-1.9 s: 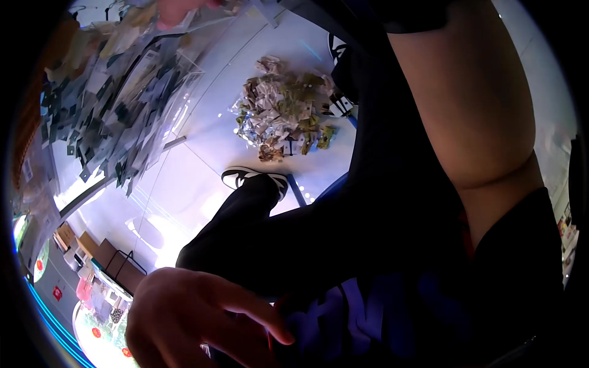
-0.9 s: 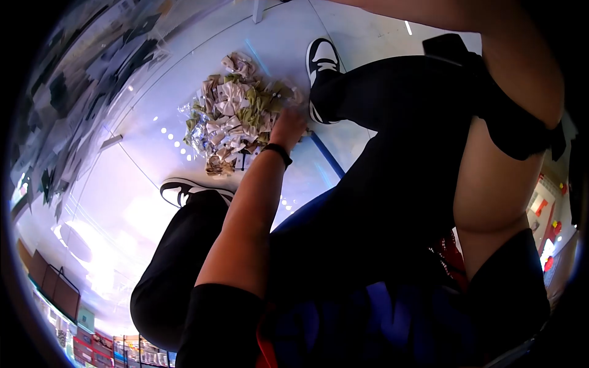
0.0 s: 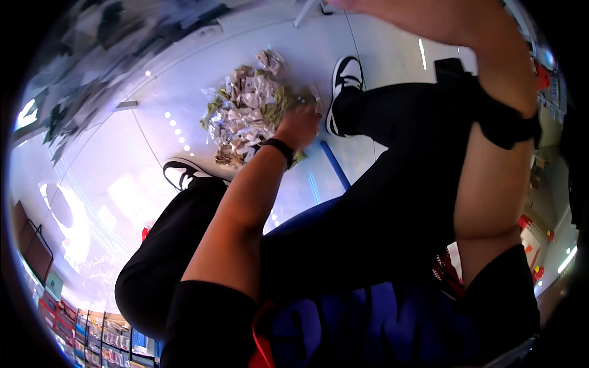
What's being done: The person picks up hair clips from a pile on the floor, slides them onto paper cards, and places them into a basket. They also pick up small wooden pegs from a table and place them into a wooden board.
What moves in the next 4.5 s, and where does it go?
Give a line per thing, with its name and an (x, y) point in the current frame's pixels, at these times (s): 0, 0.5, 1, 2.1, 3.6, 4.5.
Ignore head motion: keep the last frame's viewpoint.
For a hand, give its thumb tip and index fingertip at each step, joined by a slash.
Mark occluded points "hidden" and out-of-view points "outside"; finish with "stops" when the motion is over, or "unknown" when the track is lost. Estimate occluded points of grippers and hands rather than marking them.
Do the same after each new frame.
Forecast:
left hand: (312, 126)/(316, 119) (348, 48)/(342, 26) (286, 181)/(257, 173) unknown
right hand: (340, 1)/outside (370, 19)/outside (230, 100)/(123, 74) unknown

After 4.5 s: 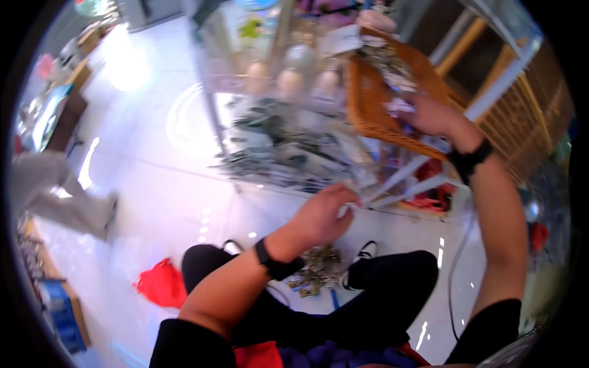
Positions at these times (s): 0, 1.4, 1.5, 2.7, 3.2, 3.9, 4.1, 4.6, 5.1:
small wooden peg: hidden (410, 198) (387, 202) (376, 218) (388, 215) (478, 173) (476, 170) stops
left hand: (349, 210)/(357, 202) (356, 196)/(367, 193) (350, 188)/(370, 193) (360, 224)/(358, 206) (357, 205)/(359, 202) (364, 206)/(364, 222) (364, 211)/(365, 225) (363, 214)/(363, 227) (364, 217)/(362, 229)
right hand: (399, 112)/(397, 110) (408, 204)/(407, 186) (389, 210)/(392, 193) (368, 229)/(377, 210) (392, 222)/(396, 214) (480, 175)/(479, 174) (474, 173)/(474, 173) (470, 175)/(469, 175) (469, 171)/(470, 170)

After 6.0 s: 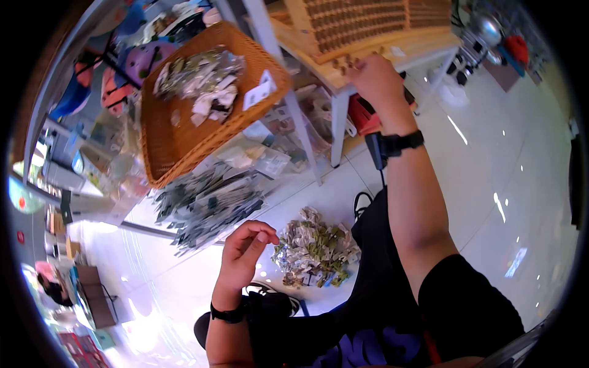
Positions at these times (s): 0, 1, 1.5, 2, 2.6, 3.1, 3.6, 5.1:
cream bow hair clip on a white card: (162, 81) (162, 81) (162, 81) (162, 81) (161, 71) (115, 183) (179, 230) (231, 233)
right hand: (351, 69)/(360, 69) (183, 134)/(182, 116) (207, 113)/(194, 88) (166, 89)/(158, 75) (166, 74)/(158, 72) (107, 184)/(106, 163) (176, 230)/(173, 208) (247, 228)/(250, 222)

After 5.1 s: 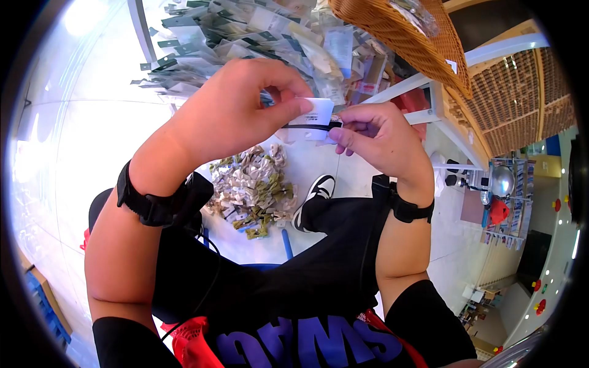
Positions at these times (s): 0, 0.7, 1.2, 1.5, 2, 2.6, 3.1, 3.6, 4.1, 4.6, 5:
cream bow hair clip on a white card: (311, 121) (372, 40) (367, 41) (363, 36) hidden (300, 39) (315, 75) (306, 75) (311, 61) (317, 64) (321, 73)
cream bow hair clip with black clasp: (411, 14) (411, 14) (419, 18) (430, 18) (438, 46) (338, 100) (341, 119) (331, 118) (356, 92) (343, 95) (340, 95)
left hand: (308, 106)/(304, 99) (323, 89)/(327, 75) (326, 103)/(330, 87) (328, 105)/(333, 91) (286, 17)/(309, 15) (323, 96)/(318, 72) (328, 112)/(319, 86) (316, 105)/(318, 80) (292, 63)/(300, 57) (303, 71)/(298, 58) (311, 83)/(298, 67)
right hand: (333, 134)/(329, 129) (518, 51)/(505, 51) (424, 31)/(413, 13) (433, 18)/(420, 11) (468, 29)/outside (382, 107)/(365, 85) (353, 145)/(347, 136) (344, 142)/(342, 144) (367, 123)/(356, 125) (351, 124)/(346, 131) (346, 125)/(340, 130)

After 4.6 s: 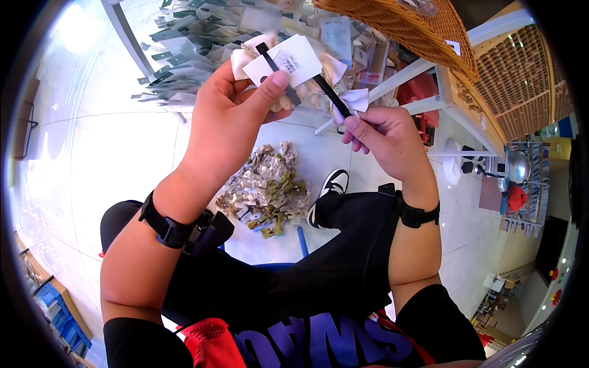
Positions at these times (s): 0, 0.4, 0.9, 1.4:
cream bow hair clip on a white card: (279, 66) (286, 74) (296, 87) (297, 89)
cream bow hair clip with black clasp: (335, 90) (331, 91) (327, 86) (323, 82)
left hand: (282, 72)/(279, 58) (293, 83)/(282, 68) (304, 95)/(293, 79) (302, 97)/(297, 83)
right hand: (346, 121)/(342, 128) (340, 122)/(335, 128) (331, 118)/(327, 128) (328, 115)/(328, 130)

